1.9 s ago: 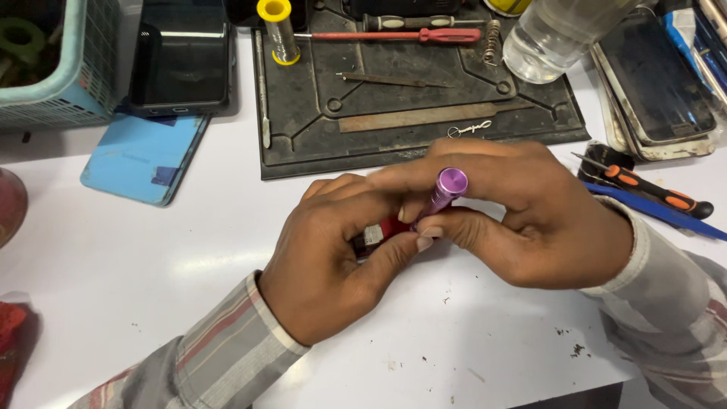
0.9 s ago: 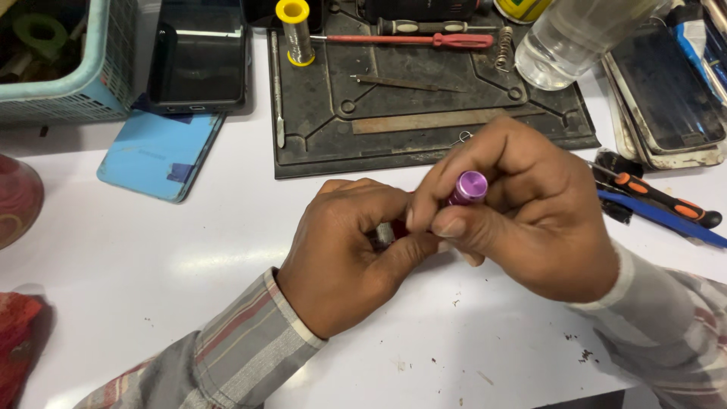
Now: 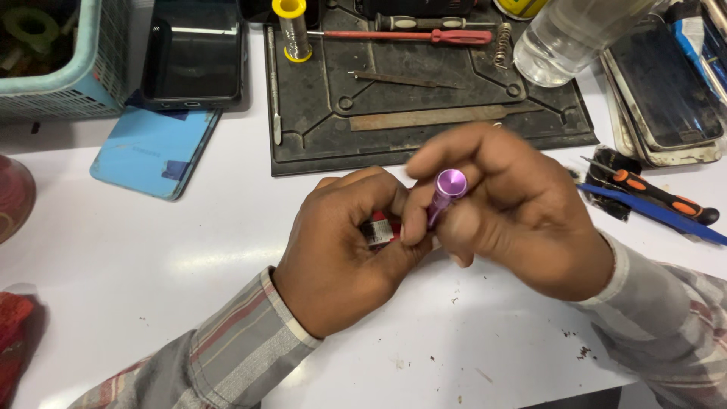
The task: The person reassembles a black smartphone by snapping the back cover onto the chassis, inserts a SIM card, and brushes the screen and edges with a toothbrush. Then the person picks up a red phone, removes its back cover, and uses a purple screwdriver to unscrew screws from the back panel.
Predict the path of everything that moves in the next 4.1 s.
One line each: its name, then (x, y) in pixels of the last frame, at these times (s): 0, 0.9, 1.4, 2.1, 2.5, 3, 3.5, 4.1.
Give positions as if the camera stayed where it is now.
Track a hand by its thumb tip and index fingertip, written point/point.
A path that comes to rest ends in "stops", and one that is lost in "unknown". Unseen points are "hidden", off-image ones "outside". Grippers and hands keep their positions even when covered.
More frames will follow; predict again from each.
red phone: (387, 227) (389, 229) (390, 229) (395, 231) (395, 233) (394, 233) (416, 236) (418, 238)
purple screwdriver: (442, 199) (456, 197) (450, 193) (473, 156) (460, 160) (441, 171) (450, 159) (455, 154)
left hand: (434, 242)/(416, 221) (430, 246)/(415, 224) (421, 248)/(412, 219) (397, 260)/(398, 175) (398, 261)/(399, 174) (399, 257)/(402, 171) (432, 199)/(436, 184) (435, 199)/(427, 183)
right hand: (463, 199)/(431, 193) (457, 211)/(447, 178) (452, 207)/(437, 180) (491, 156)/(485, 125) (455, 174)/(467, 138) (450, 173)/(427, 165) (452, 174)/(449, 136) (451, 173)/(448, 141)

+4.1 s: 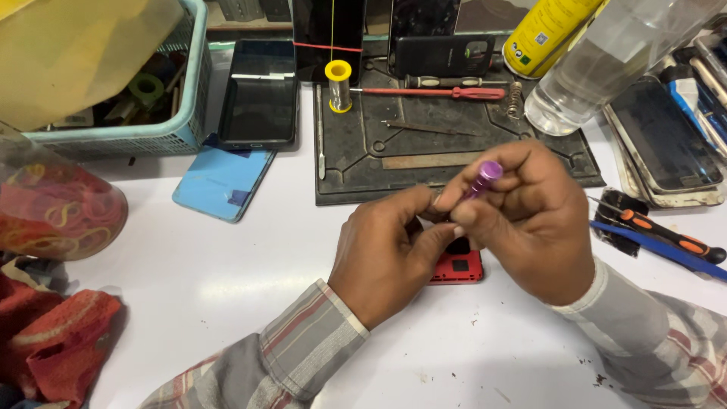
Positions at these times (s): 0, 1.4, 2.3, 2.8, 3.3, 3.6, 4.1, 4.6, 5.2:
red phone: (441, 264) (437, 263) (439, 265) (436, 263) (419, 254) (417, 260) (414, 246) (415, 242) (406, 224)
purple screwdriver: (474, 191) (468, 194) (439, 209) (462, 184) (513, 184) (529, 169) (553, 151) stops
left hand: (456, 229)/(449, 215) (459, 229)/(444, 219) (458, 236)/(446, 229) (455, 228)/(451, 217) (424, 265)/(413, 208) (409, 287)/(390, 239) (391, 244)/(395, 240) (390, 240)/(389, 233) (390, 231)/(379, 220)
right hand: (470, 207)/(468, 180) (496, 190)/(471, 169) (465, 223)/(470, 176) (467, 203)/(459, 185) (492, 189)/(486, 155) (503, 165)/(502, 152) (530, 140)/(527, 134) (528, 141)/(528, 133) (528, 143)/(522, 139)

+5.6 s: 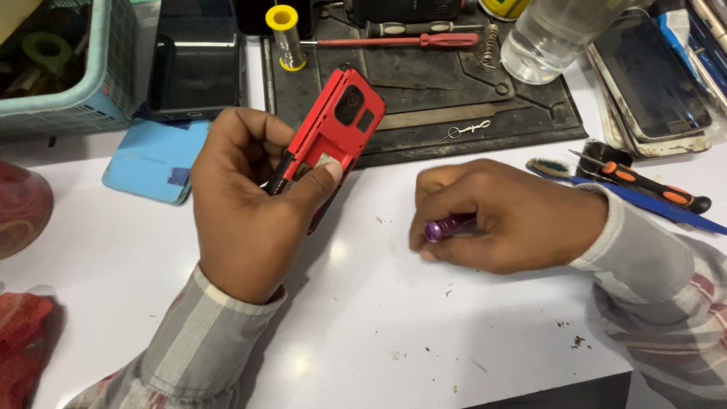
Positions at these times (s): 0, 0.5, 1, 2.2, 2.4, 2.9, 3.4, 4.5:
red phone: (321, 150) (316, 145) (350, 170) (420, 298) (416, 299) (376, 232) (378, 213) (376, 212)
purple screwdriver: (451, 226) (437, 217) (434, 131) (519, 128) (512, 129) (492, 119) (452, 179) (416, 188)
left hand: (337, 167)/(293, 146) (330, 157)/(288, 134) (360, 181)/(350, 148) (415, 299)/(437, 288) (413, 297)/(434, 287) (376, 236)/(383, 207) (372, 248)/(368, 186) (375, 249)/(374, 191)
right hand: (434, 258)/(423, 248) (437, 226)/(428, 221) (430, 134)/(421, 114) (553, 83)/(506, 106) (539, 87)/(497, 111) (464, 135)/(477, 98) (419, 220)/(435, 181) (420, 204)/(400, 182)

